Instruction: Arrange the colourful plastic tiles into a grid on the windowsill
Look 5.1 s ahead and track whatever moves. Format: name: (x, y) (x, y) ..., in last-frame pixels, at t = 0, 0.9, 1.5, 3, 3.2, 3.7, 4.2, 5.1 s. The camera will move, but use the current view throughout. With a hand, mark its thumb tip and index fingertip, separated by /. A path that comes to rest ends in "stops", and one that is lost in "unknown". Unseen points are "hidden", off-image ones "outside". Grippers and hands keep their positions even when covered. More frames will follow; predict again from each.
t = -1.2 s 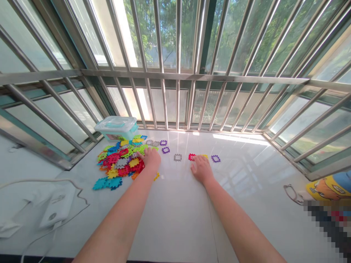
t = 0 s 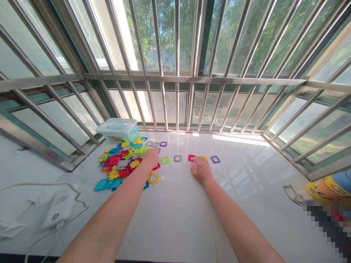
left hand: (156, 157)/(160, 152) (185, 167)/(185, 161) (175, 165)/(174, 162) stops
right hand: (193, 165)/(192, 163) (194, 164)/(192, 162) (192, 163)/(192, 164) (196, 172)/(192, 165) (195, 173)/(192, 164) (195, 173)/(192, 164) (195, 173)/(192, 164) (201, 168)/(201, 162)

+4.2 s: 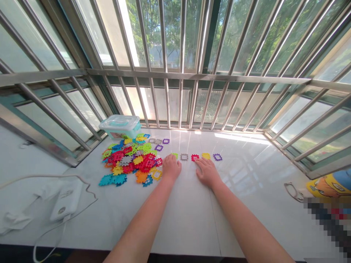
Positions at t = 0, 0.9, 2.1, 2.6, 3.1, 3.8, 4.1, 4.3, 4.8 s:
yellow solid square tile: (206, 156) (206, 156) (206, 159) (200, 171) (181, 183) (181, 180) (180, 173) (177, 169) (176, 168)
dark teal lattice tile: (148, 180) (148, 180) (148, 180) (149, 181) (162, 198) (191, 195) (206, 171) (206, 164) (205, 159)
left hand: (178, 162)/(177, 158) (177, 162)/(177, 159) (175, 188)/(178, 182) (155, 199)/(150, 186) (160, 208)/(165, 199) (177, 184)/(182, 176) (176, 178)/(183, 172) (173, 174)/(179, 167) (172, 173)/(178, 167)
right hand: (198, 170)/(195, 161) (204, 165)/(204, 159) (205, 164)/(206, 161) (202, 173)/(202, 175) (186, 193)/(182, 188) (190, 200)/(193, 195) (210, 177)/(205, 172) (210, 170)/(205, 166) (205, 166)/(204, 160)

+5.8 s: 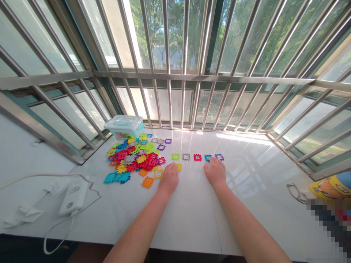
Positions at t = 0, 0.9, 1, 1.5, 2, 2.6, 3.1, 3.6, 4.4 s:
orange solid square tile: (148, 183) (148, 183) (148, 183) (148, 183) (148, 183) (148, 183) (148, 183) (145, 184) (189, 165)
left hand: (175, 171)/(178, 167) (175, 171)/(179, 167) (175, 171)/(178, 167) (173, 171)/(177, 165) (175, 170)/(177, 168) (175, 172)/(178, 169) (170, 202)/(176, 198) (145, 194)/(147, 188) (194, 174)/(193, 167)
right hand: (208, 164)/(209, 159) (208, 164)/(207, 159) (207, 164)/(207, 160) (212, 163)/(216, 159) (210, 164)/(211, 165) (208, 172)/(209, 176) stops

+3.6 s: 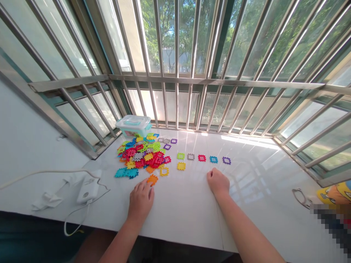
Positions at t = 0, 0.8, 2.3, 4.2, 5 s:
orange solid square tile: (152, 180) (194, 165) (191, 167) stops
turquoise solid square tile: hidden hidden (158, 179) (201, 166) (201, 166)
left hand: (151, 189)/(153, 184) (198, 174)/(197, 167) (156, 187)/(157, 185) unknown
right hand: (212, 172)/(212, 176) (211, 172)/(212, 175) (212, 172)/(212, 176) (199, 178)/(201, 169) (200, 178)/(201, 170)

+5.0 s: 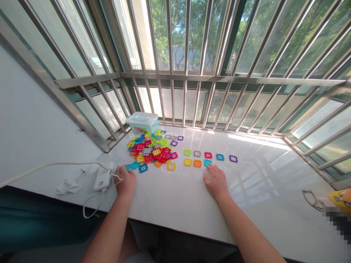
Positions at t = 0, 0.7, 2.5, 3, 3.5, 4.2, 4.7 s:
blue lattice tile: hidden hidden hidden (142, 136) (138, 139) (152, 155) (182, 174)
dark teal lattice tile: (143, 169) (144, 169) (149, 172) stops
left hand: (130, 170)/(128, 165) (145, 172)/(146, 171) (138, 160)/(138, 157) (143, 138)/(140, 139) (143, 141)/(138, 143) (154, 157)/(151, 152) (184, 177)/(180, 175)

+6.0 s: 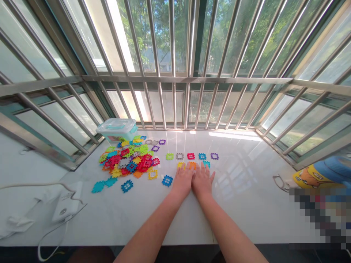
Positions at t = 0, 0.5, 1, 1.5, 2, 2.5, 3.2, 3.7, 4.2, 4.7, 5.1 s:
blue lattice tile: (167, 180) (167, 173) (168, 166) stops
left hand: (192, 175)/(193, 168) (162, 180)/(169, 171) (168, 172)/(172, 165) (178, 180)/(181, 173) (181, 175)/(179, 166) (178, 174)/(173, 167) (179, 175)/(174, 168) (178, 174)/(175, 167) (153, 146)/(152, 143) (158, 143)/(154, 142) (157, 145)/(154, 142)
right hand: (196, 174)/(197, 164) (195, 174)/(194, 166) (194, 174)/(194, 167) (194, 174)/(194, 167) (194, 174)/(194, 167) (195, 174)/(198, 166) (196, 174)/(198, 167) (194, 174)/(196, 168) (191, 174)/(192, 178) stops

